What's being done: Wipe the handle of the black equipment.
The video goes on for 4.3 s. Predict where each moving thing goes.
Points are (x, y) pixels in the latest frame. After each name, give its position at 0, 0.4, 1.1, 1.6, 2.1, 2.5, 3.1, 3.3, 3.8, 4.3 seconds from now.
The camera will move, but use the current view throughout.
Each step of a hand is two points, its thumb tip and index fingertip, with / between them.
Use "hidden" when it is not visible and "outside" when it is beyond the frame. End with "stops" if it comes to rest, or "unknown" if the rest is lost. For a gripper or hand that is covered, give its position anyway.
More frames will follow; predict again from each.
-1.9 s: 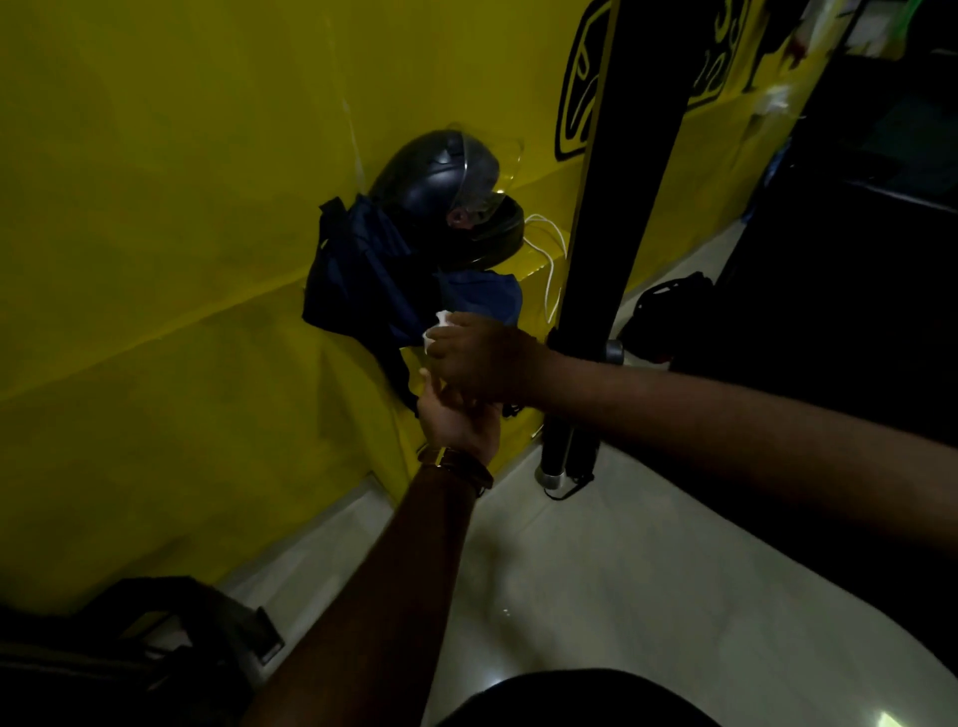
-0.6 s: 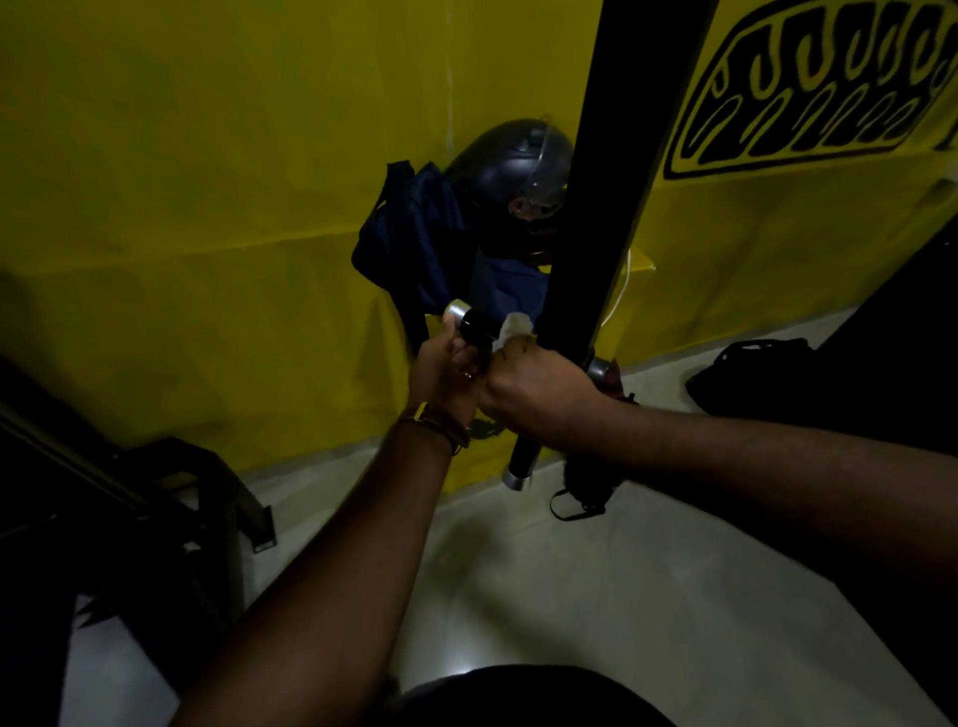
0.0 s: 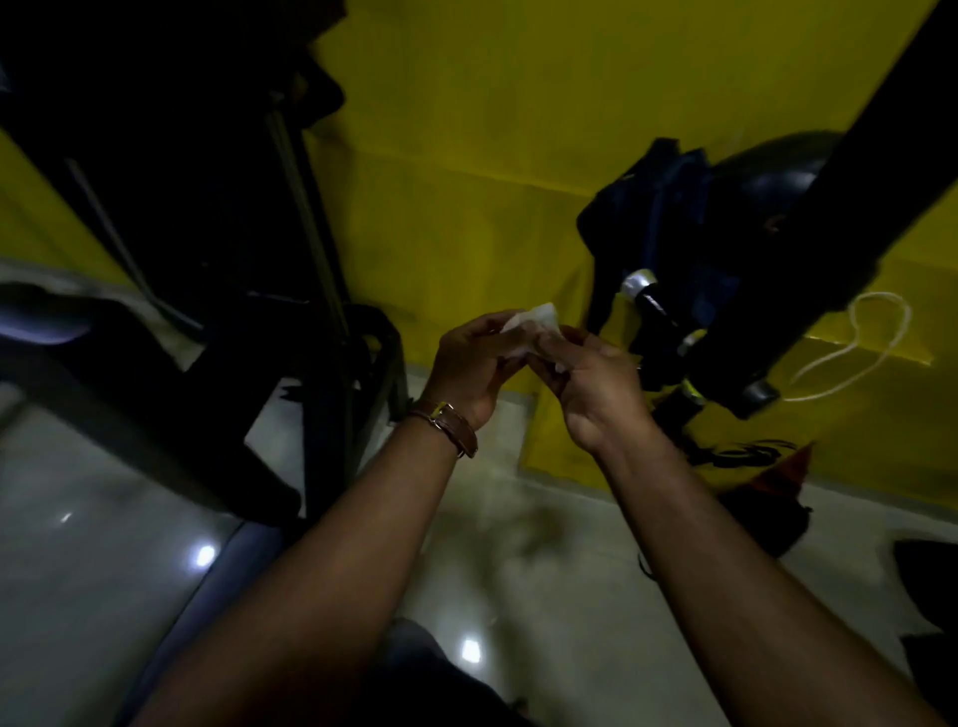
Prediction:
white wipe: (533, 324) (327, 416) outside outside outside outside outside outside outside outside
left hand: (530, 328)/(530, 322) (331, 420)/(316, 393) outside outside outside outside outside outside outside outside
right hand: (538, 335)/(541, 334) (350, 398)/(342, 398) outside outside outside outside outside outside outside outside

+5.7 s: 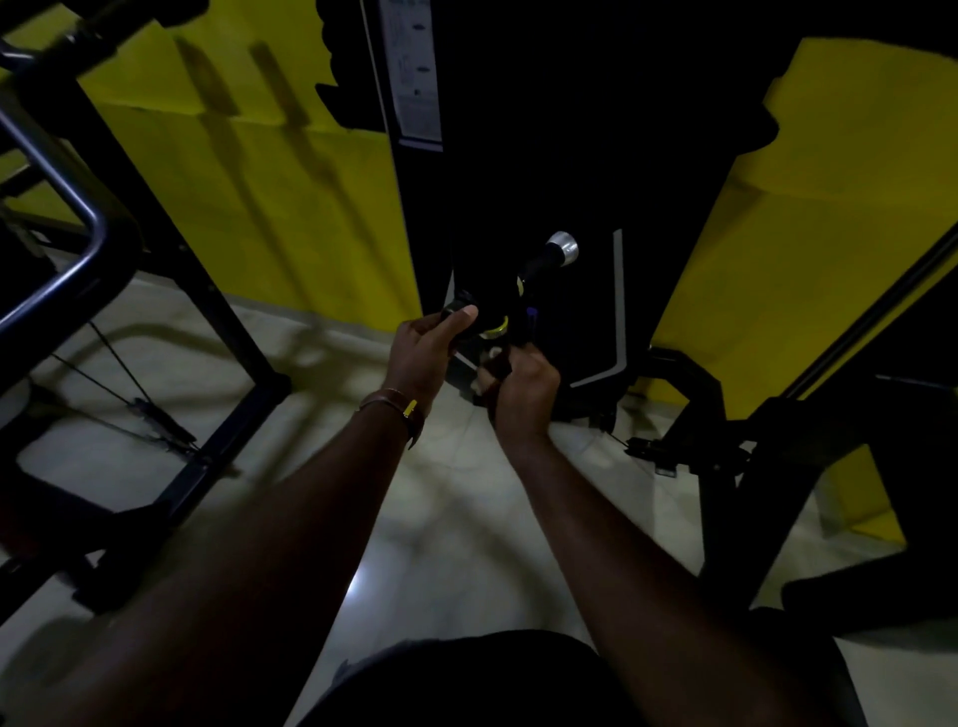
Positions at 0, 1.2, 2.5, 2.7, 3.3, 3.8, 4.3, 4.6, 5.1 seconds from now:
white wipe: (493, 357) hidden (508, 383) (504, 336) (521, 358) (517, 352) (499, 381) (505, 369) (515, 346)
right hand: (500, 364)/(499, 368) (494, 341)/(483, 345) (500, 383)/(508, 375) (501, 337)/(513, 330) (519, 359)/(510, 346) (518, 355)/(513, 346) (496, 386)/(491, 391) (497, 368)/(493, 364) (518, 355)/(509, 344)

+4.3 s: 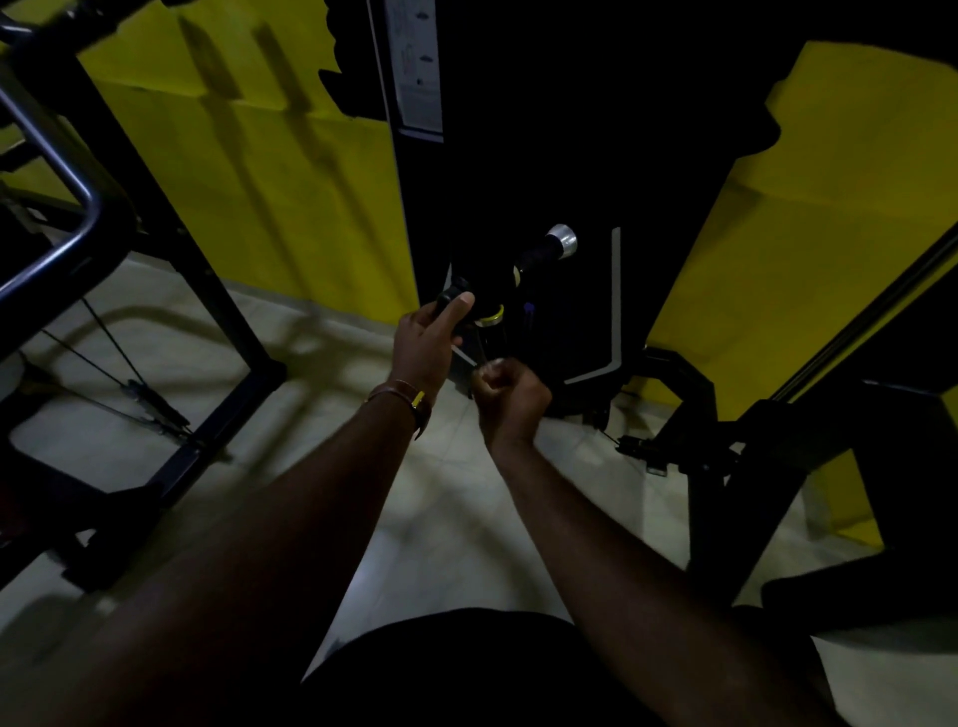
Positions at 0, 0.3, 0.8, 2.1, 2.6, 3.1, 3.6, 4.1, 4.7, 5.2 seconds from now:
white wipe: (491, 373) (497, 361) (508, 339) (507, 355) (510, 358) (524, 396) (491, 377) (505, 402) (524, 402) (526, 423)
left hand: (467, 301)/(473, 303) (469, 302)/(475, 299) (465, 303)/(471, 300) (504, 336)/(486, 325) (502, 338)/(488, 323) (503, 342)/(488, 328) (504, 345)/(489, 328) (505, 344)/(489, 328) (509, 353)/(496, 342) (509, 357)/(496, 345)
right hand: (487, 377)/(482, 382) (489, 360)/(485, 356) (510, 348)/(502, 337) (503, 352)/(514, 345) (502, 365)/(510, 358) (527, 388)/(519, 380) (487, 371)/(496, 384) (503, 400)/(508, 408) (522, 398)/(510, 391) (525, 431)/(521, 421)

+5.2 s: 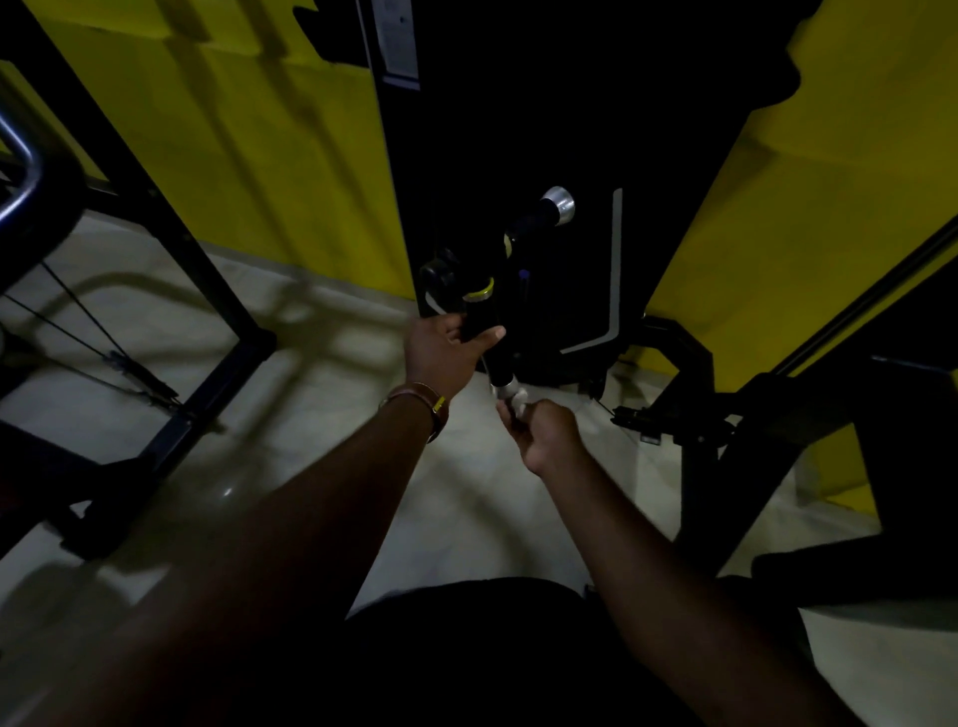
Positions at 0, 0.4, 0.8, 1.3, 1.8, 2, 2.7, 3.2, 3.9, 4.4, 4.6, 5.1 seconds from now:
white wipe: (518, 402) (494, 397) (508, 406) (513, 365) (501, 402) (500, 404) (500, 378) (538, 239) (526, 216) (500, 224) (561, 205) (503, 222)
left hand: (499, 334)/(486, 320) (497, 337)/(484, 323) (498, 336)/(484, 323) (498, 338)/(485, 325) (494, 344)/(483, 334) (495, 342)/(484, 332) (494, 343)/(481, 331) (496, 275)/(449, 258) (501, 273)/(470, 273) (506, 271)/(469, 269) (509, 267)/(468, 269) (507, 272)/(481, 267)
right hand: (516, 410)/(512, 400) (507, 397)/(495, 390) (516, 402)/(511, 397) (510, 374)/(503, 363) (503, 400)/(485, 393) (498, 412)/(491, 400) (520, 392)/(508, 394) (532, 265)/(549, 241) (539, 224)/(532, 219) (518, 259)/(496, 238) (572, 209)/(563, 200) (505, 268)/(500, 276)

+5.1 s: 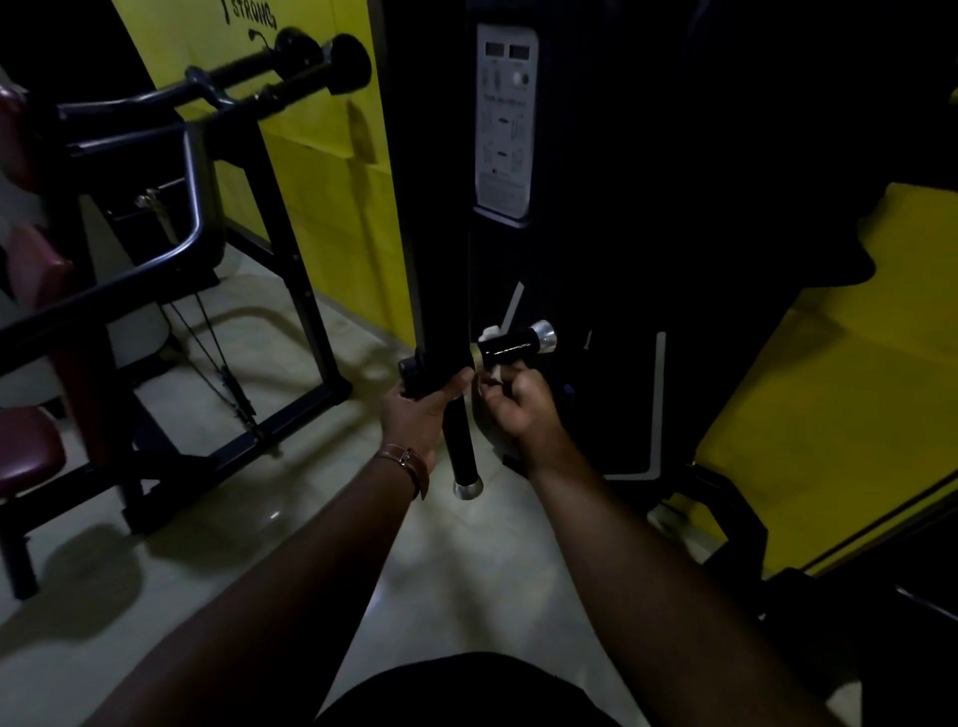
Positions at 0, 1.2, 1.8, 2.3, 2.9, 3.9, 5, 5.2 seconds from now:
white wipe: (489, 337) (538, 318) (520, 331) (507, 376) (552, 351) (550, 323) (495, 336) (520, 331)
right hand: (484, 376)/(476, 382) (524, 359)/(516, 334) (525, 354)/(514, 340) (511, 383)/(506, 374) (558, 353)/(561, 338) (544, 340)/(550, 326) (507, 354)/(499, 339) (513, 348)/(506, 337)

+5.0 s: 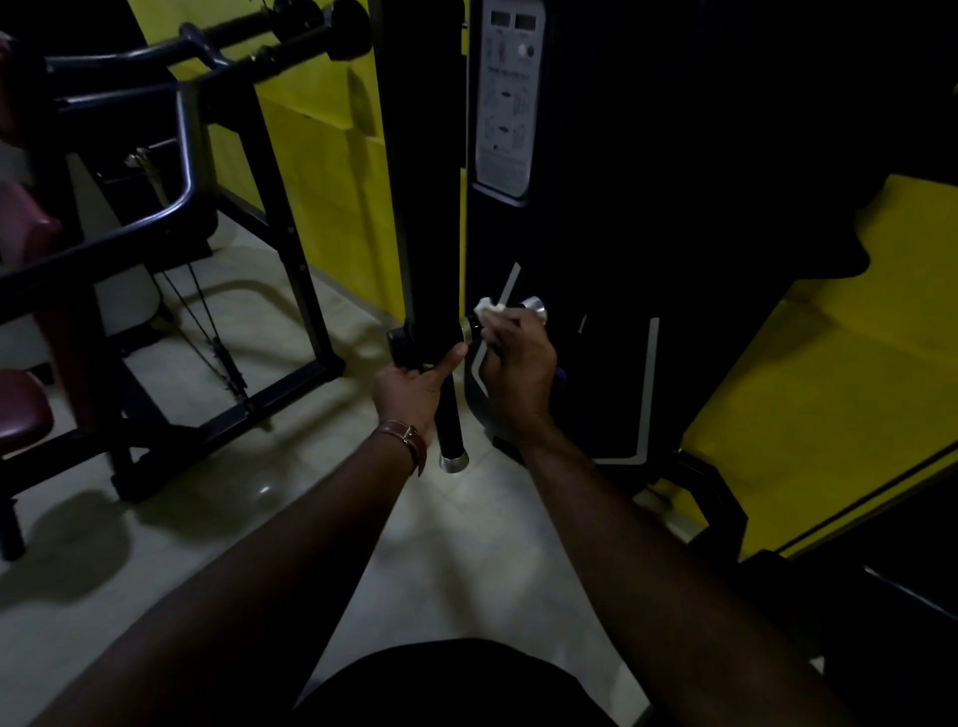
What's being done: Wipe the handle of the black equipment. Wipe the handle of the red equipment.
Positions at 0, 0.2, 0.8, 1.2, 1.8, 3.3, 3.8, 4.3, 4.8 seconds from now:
white wipe: (488, 310) (513, 306) (477, 316) (491, 308) (544, 320) (525, 297) (533, 337) (522, 309) (452, 357)
left hand: (464, 352)/(444, 350) (465, 351)/(446, 352) (465, 352)/(445, 352) (470, 350)/(451, 350) (464, 352)/(446, 350) (467, 348)/(449, 362) (462, 351)/(446, 357) (461, 355)/(445, 355) (378, 342)/(408, 366)
right hand: (499, 329)/(492, 313) (505, 323)/(499, 312) (498, 336)/(485, 314) (521, 326)/(500, 302) (538, 329)/(531, 313) (535, 300)/(524, 287) (534, 324)/(536, 328) (532, 321)/(522, 312) (447, 362)/(450, 353)

